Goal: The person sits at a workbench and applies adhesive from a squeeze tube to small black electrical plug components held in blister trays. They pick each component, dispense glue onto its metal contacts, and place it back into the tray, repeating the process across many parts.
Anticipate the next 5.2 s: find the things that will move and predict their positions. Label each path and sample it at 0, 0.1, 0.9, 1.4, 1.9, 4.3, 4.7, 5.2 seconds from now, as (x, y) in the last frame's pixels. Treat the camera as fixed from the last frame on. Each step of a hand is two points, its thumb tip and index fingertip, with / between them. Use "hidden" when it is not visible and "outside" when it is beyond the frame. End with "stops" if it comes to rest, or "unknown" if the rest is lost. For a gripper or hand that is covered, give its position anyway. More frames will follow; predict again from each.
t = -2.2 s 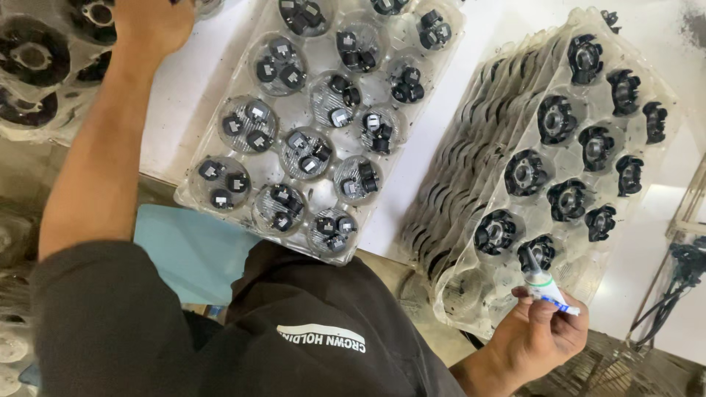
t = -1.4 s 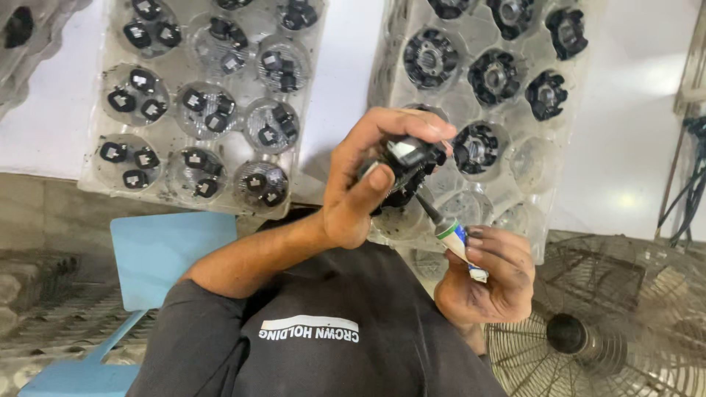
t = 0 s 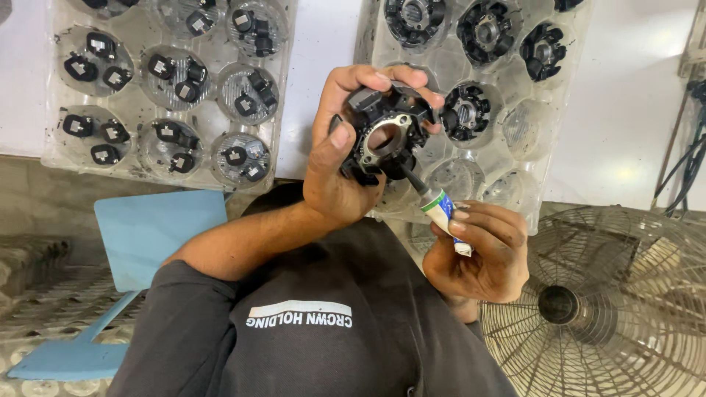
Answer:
white glue tube: (439, 210) (435, 207) (403, 194) (400, 195) (557, 250) (413, 139) (430, 199) (460, 237)
black ring-shaped stator: (382, 135) (366, 135) (324, 145) (326, 149) (511, 114) (534, 120) stops
black ring-shaped stator: hidden hidden hidden hidden hidden outside (293, 68) (420, 168)
left hand: (343, 130)/(381, 96) (327, 131)/(364, 98) (280, 119)/(329, 102) (282, 117)/(335, 103) (517, 73)/(516, 72) outside (272, 74)/(298, 11) (405, 197)/(437, 142)
right hand: (446, 208)/(459, 223) (437, 206)/(456, 220) (399, 194)/(423, 208) (403, 201)/(426, 211) (559, 262)/(577, 275) (410, 144)/(431, 144) (418, 200)/(446, 212) (460, 236)/(481, 250)

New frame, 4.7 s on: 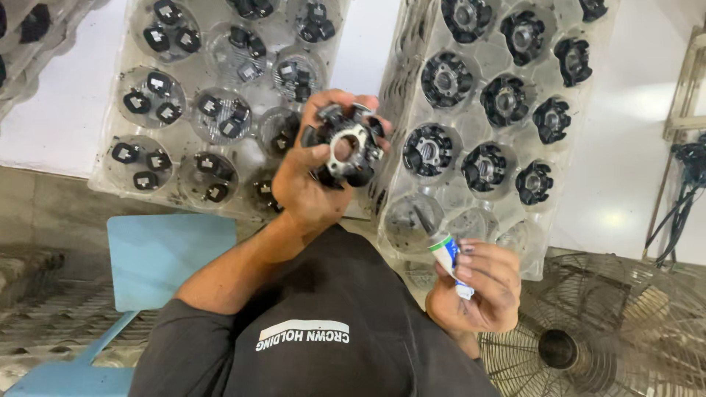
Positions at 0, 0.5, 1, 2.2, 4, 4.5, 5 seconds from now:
white glue tube: (446, 253) (471, 288) (477, 282) (479, 269) (425, 214) (364, 184) (373, 184)
black ring-shaped stator: (346, 147) (447, 236) (459, 241) (427, 219) (401, 226) stops
left hand: (327, 149)/(349, 98) (436, 260)/(460, 212) (447, 253)/(463, 213) (388, 194)/(430, 182) unknown
right hand: (435, 253)/(460, 266) (470, 286)/(489, 301) (481, 278)/(497, 294) (479, 269)/(497, 280) (425, 217)/(441, 225) (365, 193)/(379, 190) (383, 193)/(397, 190)

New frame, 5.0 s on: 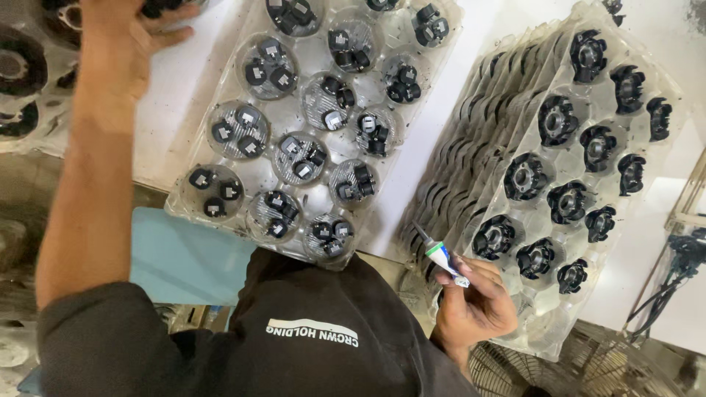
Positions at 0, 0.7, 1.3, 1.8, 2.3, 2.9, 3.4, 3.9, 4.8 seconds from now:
white glue tube: (439, 256) (515, 339) (517, 376) (515, 372) (516, 370) (537, 369) (518, 374) (515, 370) (580, 372)
black ring-shaped stator: hidden (458, 282) (513, 356) (509, 352) (509, 339) (474, 302) (474, 307) (473, 305) (502, 294)
right hand: (448, 267)/(464, 268) (511, 344)/(534, 362) (519, 372)/outside (523, 367)/(535, 395) (526, 368)/(536, 391) (539, 380)/(557, 385) (520, 373)/(530, 388) (520, 371)/(529, 384) (589, 386)/(613, 385)

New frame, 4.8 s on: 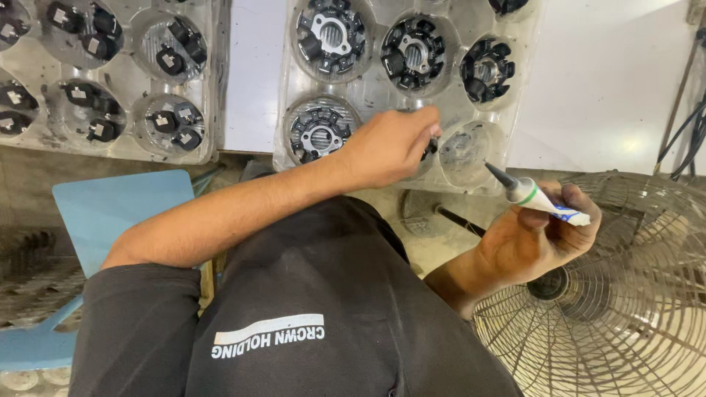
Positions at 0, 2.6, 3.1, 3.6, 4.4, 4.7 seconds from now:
white glue tube: (533, 197) (281, 100) (288, 84) (319, 151) (368, 195) (378, 205)
black ring-shaped stator: (425, 141) (409, 140) stops
black ring-shaped stator: hidden hidden outside (160, 37) (310, 126) (319, 133)
right hand: (544, 210)/(578, 199) (291, 105)/(300, 91) (308, 85)/(300, 70) (304, 160)/(340, 159) (365, 196)/(379, 208) (376, 204)/(391, 216)

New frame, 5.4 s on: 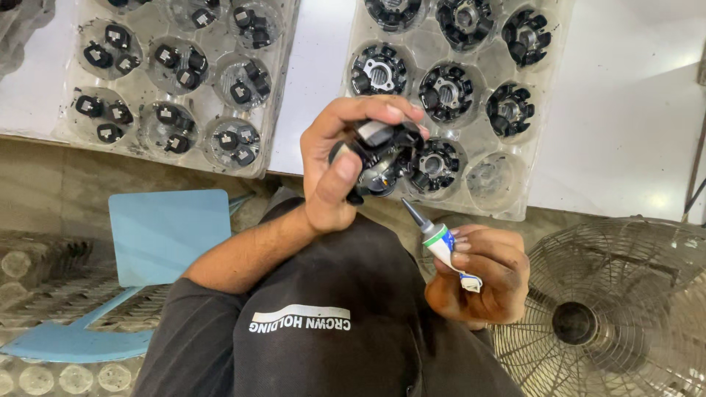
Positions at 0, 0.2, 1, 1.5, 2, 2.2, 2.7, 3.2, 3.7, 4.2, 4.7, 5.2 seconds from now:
white glue tube: (440, 244) (440, 254) (433, 240) (438, 243) (587, 307) (580, 316) (569, 289) (555, 198) (560, 190) (594, 189) (404, 139) (311, 102)
black ring-shaped stator: (377, 157) (383, 180) (392, 170) (382, 160) (487, 166) (508, 170) (495, 181) stops
stack of clear blister trays: (450, 88) (450, 88) (450, 88) (450, 88) (450, 88) (450, 88) (450, 88) (444, 103) (463, 99) (489, 48) stops
left hand: (348, 155)/(392, 118) (369, 204)/(411, 146) (371, 178)/(405, 141) (340, 134)/(384, 115) (504, 149)/(505, 142) (520, 166)/(520, 158) (460, 196)/(485, 156) (370, 210)/(347, 119) (365, 186)/(348, 119) (349, 192)/(318, 125) (201, 125)/(161, 89) (150, 82)/(113, 44)
right hand: (444, 244)/(461, 254) (442, 252)/(457, 264) (437, 237)/(450, 249) (443, 245)/(460, 257) (595, 317)/(601, 323) (589, 328)/(597, 339) (573, 301)/(581, 309) (565, 202)/(562, 199) (569, 193)/(567, 181) (599, 191)/(603, 197) (415, 152)/(433, 146) (315, 114)/(331, 108)

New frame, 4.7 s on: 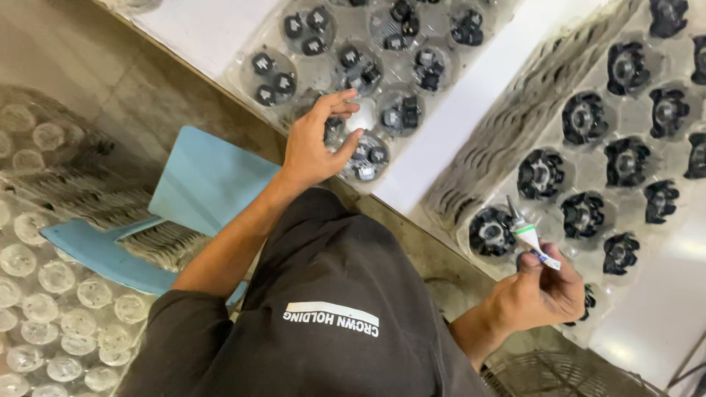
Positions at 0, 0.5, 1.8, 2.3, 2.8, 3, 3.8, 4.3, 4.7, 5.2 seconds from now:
white glue tube: (527, 235) (475, 169) (371, 52) (366, 71) (243, 103) (185, 63) (188, 88) (186, 106) (194, 112) (197, 113)
dirty gray rag: hidden hidden hidden hidden outside outside (143, 52) (137, 64) (152, 71) (164, 76)
left hand: (360, 133)/(353, 90) (332, 73)/(327, 30) unknown
right hand: (532, 251)/(554, 256) (474, 181)/(495, 186) (376, 58)/(387, 55) (369, 51)/(381, 49) (241, 89)/(258, 93) (188, 73)/(202, 66) (194, 90)/(199, 84) (194, 111)/(193, 101) (196, 124)/(196, 121) (199, 122)/(196, 117)

